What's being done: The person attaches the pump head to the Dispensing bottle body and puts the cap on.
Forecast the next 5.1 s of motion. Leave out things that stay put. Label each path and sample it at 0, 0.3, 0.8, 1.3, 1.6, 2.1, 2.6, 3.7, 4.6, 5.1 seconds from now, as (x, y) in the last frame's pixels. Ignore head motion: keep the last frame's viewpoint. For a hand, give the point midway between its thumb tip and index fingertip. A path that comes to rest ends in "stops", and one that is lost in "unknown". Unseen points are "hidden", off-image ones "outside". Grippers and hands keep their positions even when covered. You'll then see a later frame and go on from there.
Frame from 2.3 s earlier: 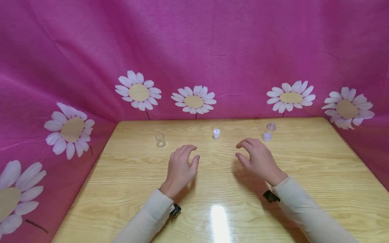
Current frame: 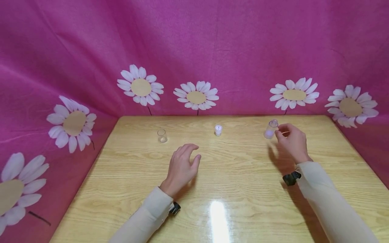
clear dispensing bottle body: (271, 129) (271, 129) (271, 129) (271, 129) (272, 129) (272, 128) (272, 127) (258, 130) (242, 137) (232, 143)
right hand: (276, 129) (277, 126) (273, 123) (269, 124) (271, 124) (270, 124) (270, 124) (255, 127) (237, 135) (229, 142)

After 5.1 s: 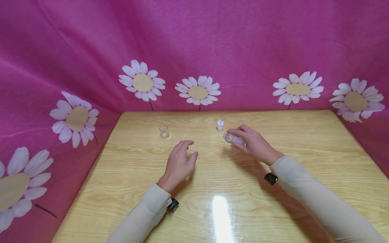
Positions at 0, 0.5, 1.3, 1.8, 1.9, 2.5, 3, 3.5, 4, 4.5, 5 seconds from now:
clear dispensing bottle body: (234, 139) (230, 142) (230, 143) (231, 144) (232, 144) (229, 143) (231, 145) (234, 145) (232, 146) (229, 144) (225, 141)
white pump head: (220, 125) (220, 125) (220, 125) (220, 125) (220, 125) (220, 125) (220, 125) (221, 124) (219, 125) (208, 123) (197, 131)
left hand: (198, 146) (196, 146) (198, 140) (204, 129) (205, 128) (214, 123) (222, 122) (222, 122) (221, 125) (211, 124) (200, 132)
right hand: (231, 138) (227, 141) (228, 142) (228, 143) (228, 143) (226, 142) (228, 143) (231, 144) (229, 144) (226, 143) (222, 139)

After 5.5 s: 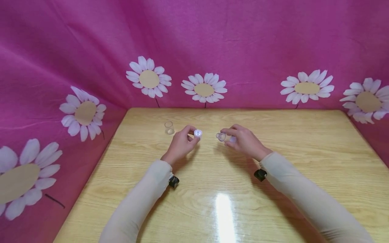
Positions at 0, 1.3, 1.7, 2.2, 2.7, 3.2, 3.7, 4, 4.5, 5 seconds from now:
white pump head: (198, 134) (195, 138) (196, 138) (197, 139) (196, 138) (196, 139) (200, 139) (203, 140) (205, 141) (206, 142)
left hand: (201, 134) (200, 136) (202, 136) (202, 137) (201, 137) (201, 137) (205, 138) (208, 139) (210, 140) (211, 141)

